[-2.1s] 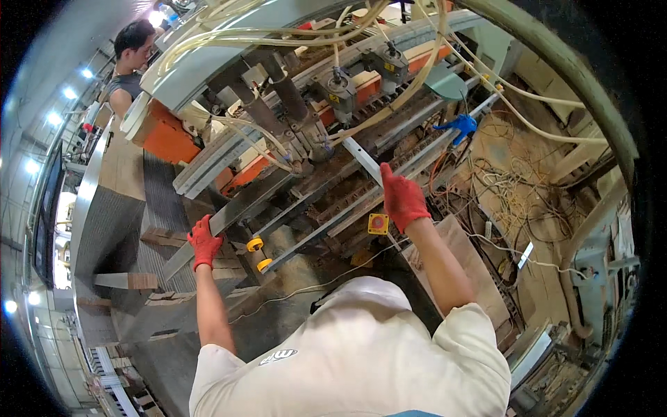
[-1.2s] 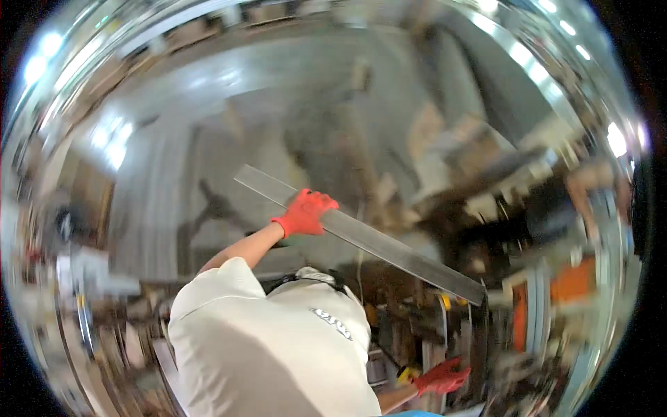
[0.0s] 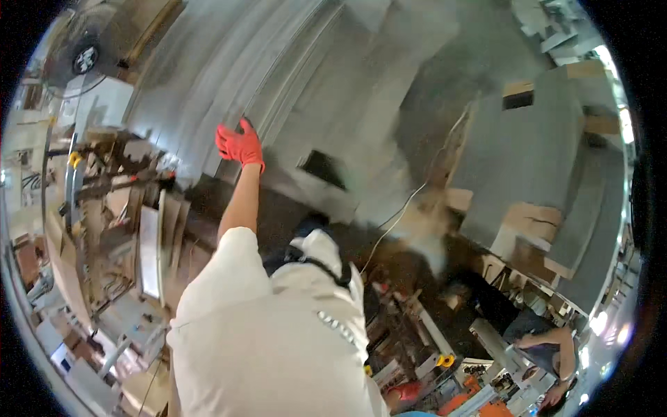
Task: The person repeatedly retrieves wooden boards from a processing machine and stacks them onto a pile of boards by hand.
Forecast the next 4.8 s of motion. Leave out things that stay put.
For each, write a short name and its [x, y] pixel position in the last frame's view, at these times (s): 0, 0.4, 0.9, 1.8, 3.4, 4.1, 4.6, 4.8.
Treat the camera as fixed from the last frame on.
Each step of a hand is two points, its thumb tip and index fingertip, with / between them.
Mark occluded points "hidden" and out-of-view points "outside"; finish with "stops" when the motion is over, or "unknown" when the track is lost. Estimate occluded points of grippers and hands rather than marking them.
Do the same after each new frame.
long grey wooden board: [266, 96] [263, 109] [263, 109] [282, 90] [272, 87] hidden hidden hidden
long grey wooden board: [584, 214] [584, 214] [584, 214] [584, 214] [584, 214] [584, 214] [591, 208] [595, 187]
left hand: [244, 125]/[221, 125] [211, 200]/[219, 193] [295, 233]/[294, 220] [267, 119]/[275, 101] [301, 242]/[300, 243] [521, 245]/[527, 237] [567, 254]/[575, 224] [567, 241]/[570, 215]
right hand: [417, 378]/[427, 385] [420, 385]/[433, 388] [411, 403]/[424, 403] [402, 407]/[412, 409] [413, 381]/[415, 382] [406, 369]/[404, 369] [398, 372]/[395, 372] [400, 368]/[399, 367]

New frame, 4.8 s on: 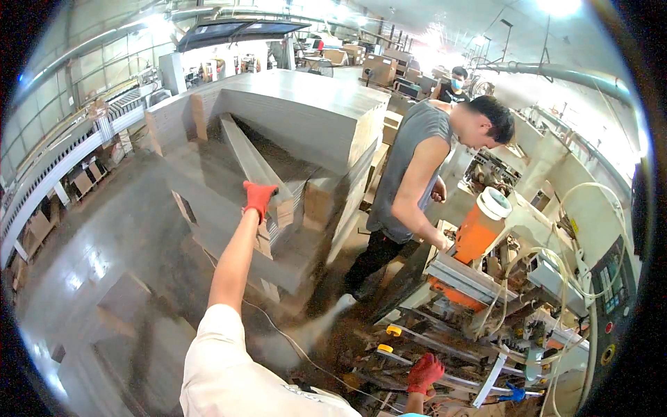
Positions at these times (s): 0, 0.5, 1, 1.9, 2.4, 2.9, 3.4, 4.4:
long grey wooden board: [246, 154] [302, 250] [434, 253] [416, 302] [418, 300] [420, 295] [452, 328] [452, 328]
left hand: [291, 191]/[271, 187] [301, 243]/[302, 231] [328, 295]/[329, 279] [374, 286]/[384, 271] [378, 283]/[390, 270] [377, 279]/[387, 267] [426, 316]/[438, 280] unknown
right hand: [429, 364]/[430, 365] [422, 367]/[428, 364] [463, 383]/[473, 380] [460, 406]/[470, 402] [475, 392]/[472, 392] [471, 390]/[472, 389] [474, 389]/[474, 389] [474, 399]/[487, 392]

